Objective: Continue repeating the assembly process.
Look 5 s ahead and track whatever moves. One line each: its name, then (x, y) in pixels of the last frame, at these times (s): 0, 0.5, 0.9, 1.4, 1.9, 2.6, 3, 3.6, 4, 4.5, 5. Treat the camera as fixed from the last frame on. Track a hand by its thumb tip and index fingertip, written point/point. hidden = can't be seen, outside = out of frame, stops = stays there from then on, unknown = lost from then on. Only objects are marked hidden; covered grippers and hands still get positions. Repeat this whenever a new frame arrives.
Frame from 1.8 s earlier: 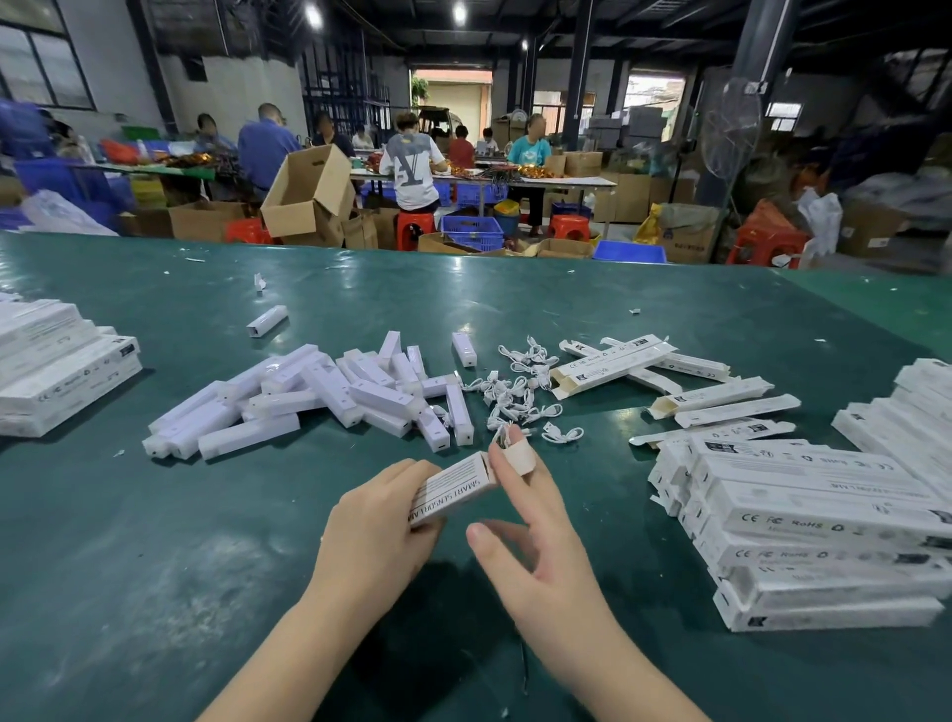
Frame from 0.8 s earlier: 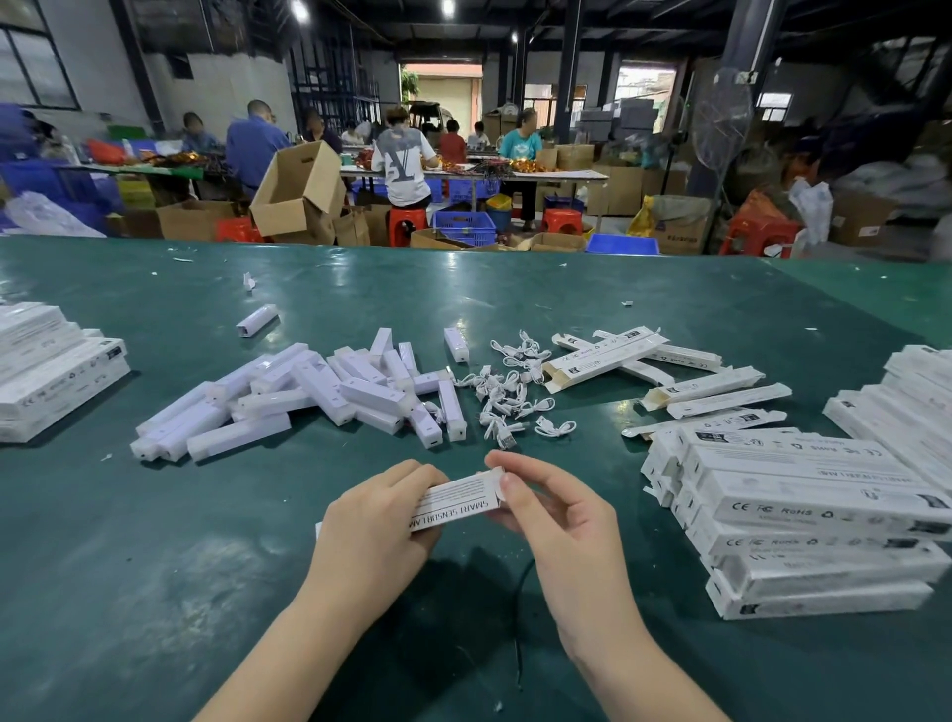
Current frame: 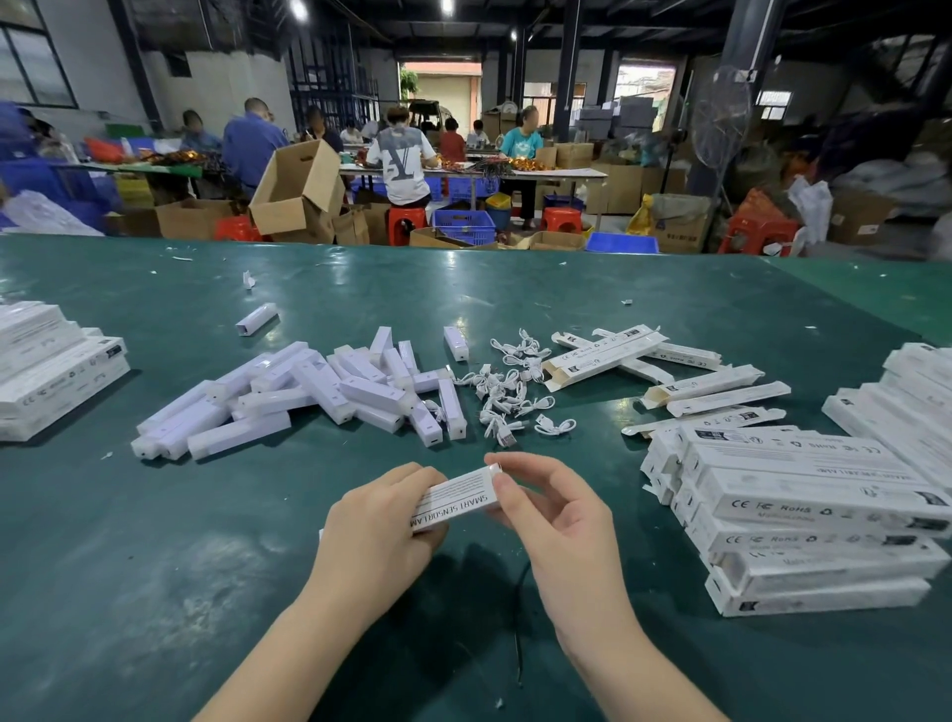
white printed carton: (434, 505) (436, 492) (439, 488) (505, 458) (724, 289) (757, 398) (756, 409) stops
white printed carton: (610, 360) (610, 360) (610, 360) (610, 360) (610, 360) (610, 360) (610, 360) (617, 349) (628, 374) (621, 361) (381, 433)
white printed carton: (595, 350) (595, 350) (595, 350) (595, 350) (595, 350) (595, 350) (595, 350) (607, 339) (632, 364) (504, 397) (534, 406)
left hand: (431, 520)/(448, 502) (424, 520)/(431, 502) (422, 519)/(431, 495) (471, 511)/(482, 469) (455, 504)/(477, 482) (454, 509)/(474, 517) (452, 504)/(470, 513) (455, 574)/(458, 554) (461, 516)/(475, 509) (462, 497)/(470, 457) (438, 452)/(433, 445)
right hand: (493, 476)/(488, 461) (451, 527)/(465, 438) (447, 528)/(454, 444) (517, 460)/(519, 420) (705, 315)/(676, 250) (708, 389)/(682, 399) (635, 366)/(638, 369) (574, 375)/(554, 355) (555, 376)/(550, 374) (543, 358)/(488, 280) (440, 517)/(464, 420)

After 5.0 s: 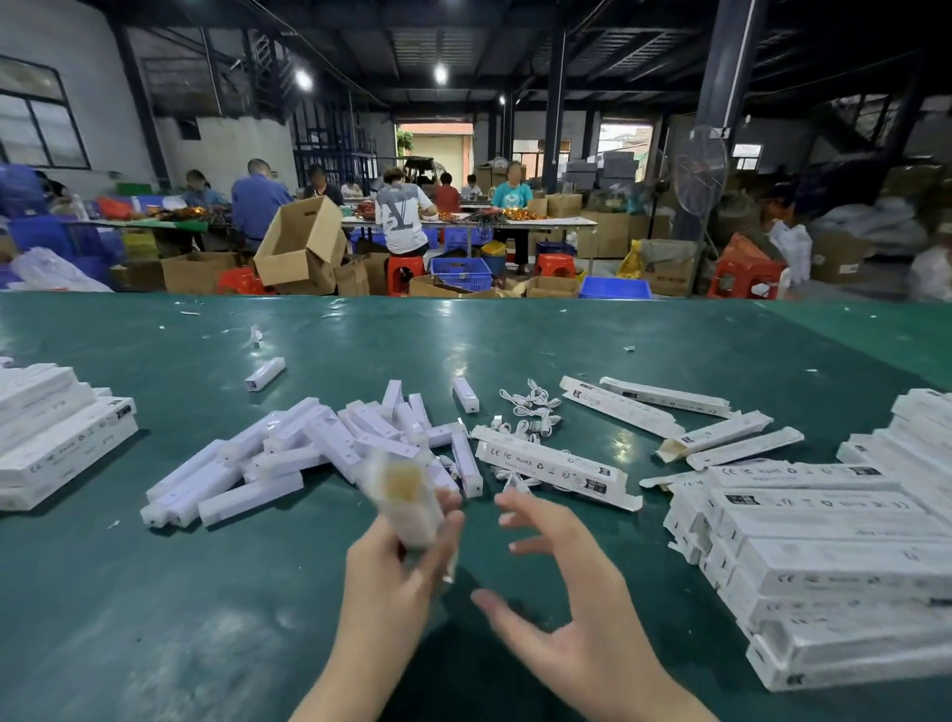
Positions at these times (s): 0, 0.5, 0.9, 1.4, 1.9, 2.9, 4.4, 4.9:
white printed carton: (408, 503) (438, 541) (432, 545) (414, 529) (412, 528) (422, 539) (374, 525) (435, 494)
white LED light bar: (439, 475) (439, 475) (439, 475) (439, 475) (439, 475) (439, 475) (461, 503) (558, 490)
left hand: (464, 521)/(459, 514) (435, 506)/(457, 521) (441, 513)/(461, 530) (422, 499)/(435, 505) (427, 501)/(433, 504) (437, 511)/(447, 515) (393, 509)/(394, 519) (442, 522)/(437, 527)
right hand: (473, 596)/(497, 491) (521, 601)/(470, 527) (505, 593)/(471, 551) (489, 587)/(490, 591) (506, 572)/(500, 588) (477, 606)/(483, 571) (457, 523)/(470, 523) (583, 510)/(567, 492)

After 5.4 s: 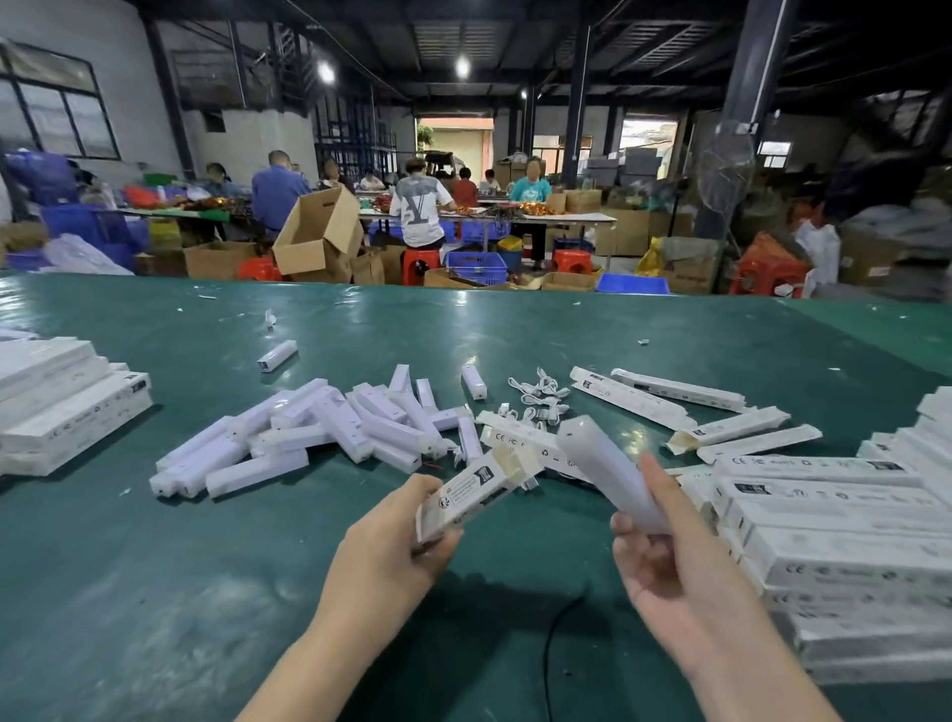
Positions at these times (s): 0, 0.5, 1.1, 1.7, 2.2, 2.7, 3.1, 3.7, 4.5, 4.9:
white printed carton: (466, 494) (477, 506) (480, 531) (490, 538) (475, 504) (454, 493) (456, 492) (422, 525) (430, 538) (427, 533)
white LED light bar: (613, 475) (595, 473) (607, 508) (574, 508) hidden hidden hidden hidden hidden hidden
coiled white USB cable: hidden hidden hidden hidden hidden hidden (477, 592) (484, 552) stops
left hand: (456, 534)/(450, 497) (454, 547)/(455, 521) (470, 571)/(443, 558) (492, 573)/(449, 561) (478, 541)/(432, 544) (430, 529)/(401, 535) (458, 532)/(430, 540) (481, 523)/(454, 526) (485, 535)/(465, 544) (481, 527)/(465, 528)
right hand: (634, 458)/(625, 474) (617, 470)/(574, 464) (566, 519)/(642, 441) (557, 522)/(586, 444) (567, 499)/(559, 472) (490, 506)/(494, 476) (522, 579)/(493, 591) (489, 592)/(473, 519) (488, 571)/(482, 531) (469, 585)/(476, 525)

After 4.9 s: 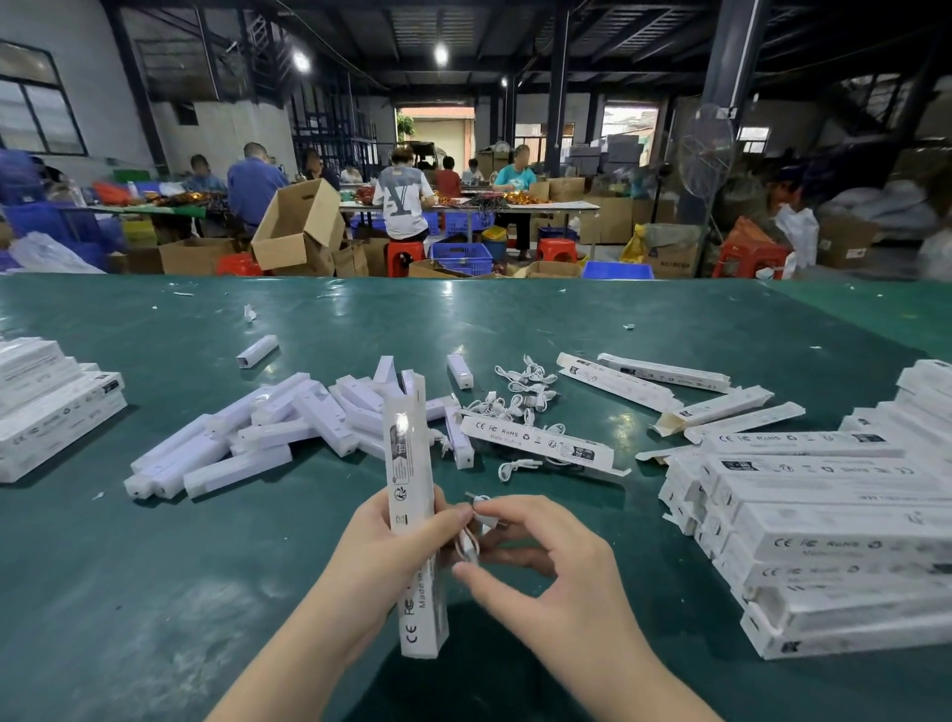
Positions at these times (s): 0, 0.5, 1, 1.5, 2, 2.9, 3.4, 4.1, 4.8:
white printed carton: (414, 521) (419, 525) (442, 494) (450, 518) (448, 532) (463, 530) (465, 533) (456, 521) (463, 533)
coiled white USB cable: (472, 536) (485, 535) (548, 454) (525, 485) hidden hidden hidden hidden hidden
left hand: (469, 513)/(453, 515) (475, 517)/(456, 519) (427, 515)/(400, 525) (426, 540)/(421, 534) (428, 561)/(421, 546) (443, 560)/(441, 554) (451, 562)/(442, 551) (443, 551)/(433, 542) (443, 567)/(442, 540)
right hand: (457, 571)/(463, 511) (476, 557)/(476, 503) (571, 473)/(560, 451) (529, 502)/(541, 473) (514, 517)/(503, 515) (529, 516)/(504, 502) (526, 511)/(510, 506) (490, 521)/(496, 469) (516, 515)/(510, 503)

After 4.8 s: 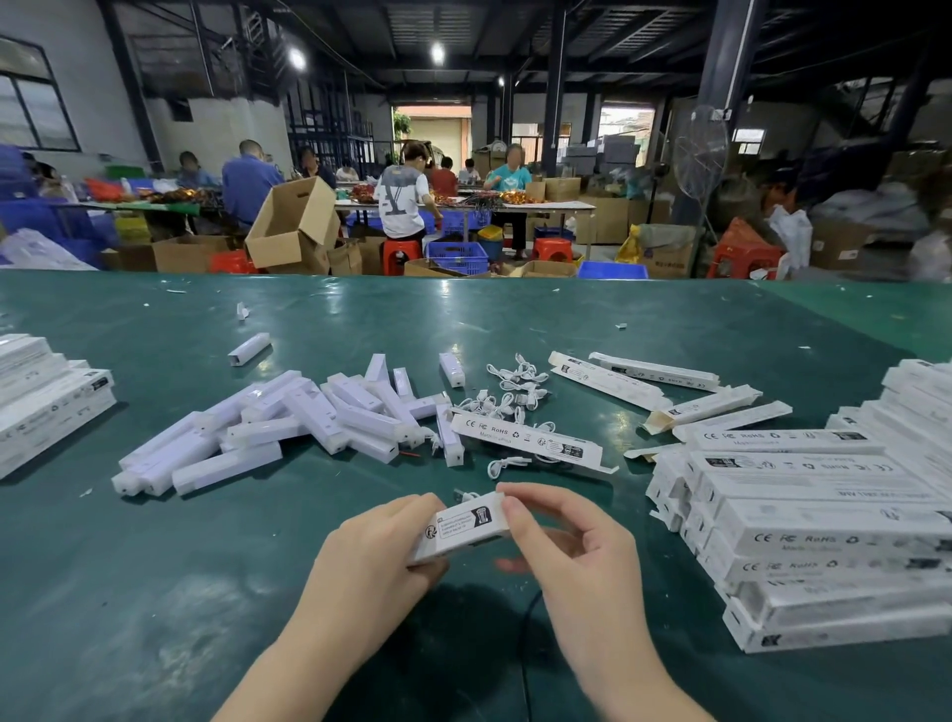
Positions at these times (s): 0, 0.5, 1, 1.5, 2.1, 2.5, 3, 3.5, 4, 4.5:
white printed carton: (449, 529) (452, 528) (445, 527) (439, 516) (442, 510) (453, 515) (497, 491) (641, 449) (780, 478) (814, 482)
left hand: (430, 563)/(429, 536) (428, 562)/(427, 544) (425, 562)/(419, 537) (422, 550)/(421, 534) (424, 543)/(422, 526) (452, 540)/(436, 525) (478, 541)/(451, 459) (481, 527)/(452, 455) (445, 500)/(443, 458) (436, 494)/(447, 472)
right hand: (501, 510)/(495, 499) (511, 501)/(504, 489) (498, 509)/(498, 505) (472, 537)/(473, 492) (468, 551)/(472, 471) (457, 537)/(478, 484) (522, 484)/(567, 418) (540, 469)/(531, 462) (617, 448)/(634, 427) (609, 434)/(552, 455)

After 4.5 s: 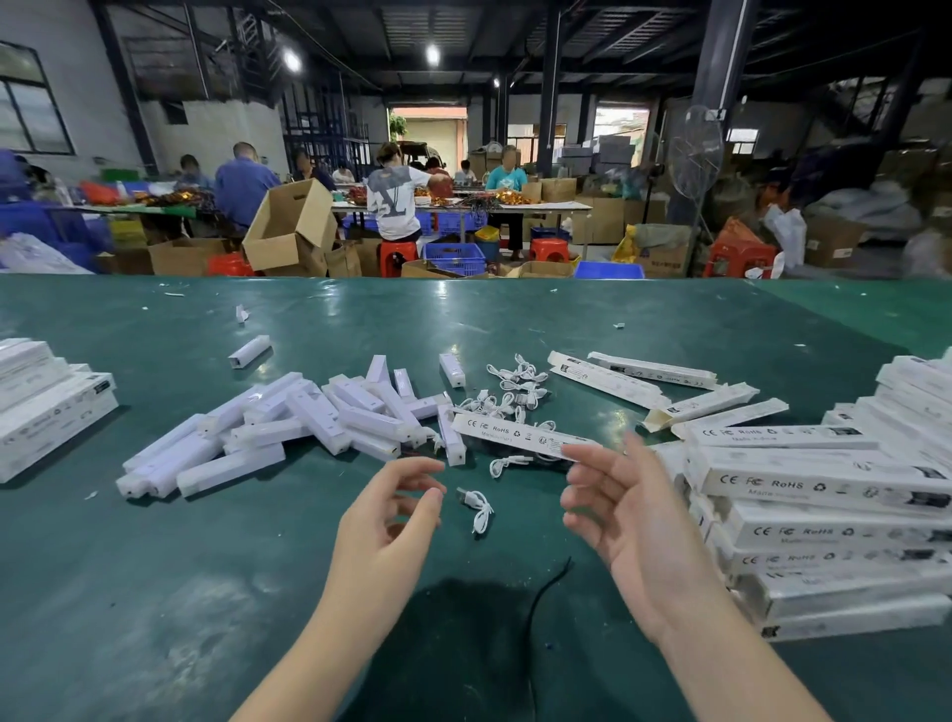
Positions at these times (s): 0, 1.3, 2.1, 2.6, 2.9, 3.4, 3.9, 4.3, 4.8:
white printed carton: (528, 438) (452, 495) (415, 498) (418, 498) (415, 497) (412, 500) (417, 501) stops
left hand: (441, 493)/(451, 471) (452, 480)/(468, 475) (431, 475)/(440, 460) (423, 476)/(433, 482) (423, 475)/(433, 484) (420, 478)/(434, 493) (422, 475)/(434, 478) (423, 477)/(439, 484) (432, 485)/(448, 492)
right hand: (609, 432)/(554, 454) (499, 515)/(472, 536) (497, 511)/(473, 529) (473, 570)/(487, 530) (488, 569)/(497, 536) (489, 564)/(496, 538) (523, 528)/(495, 530) (491, 568)/(483, 555) (495, 556)/(498, 534)

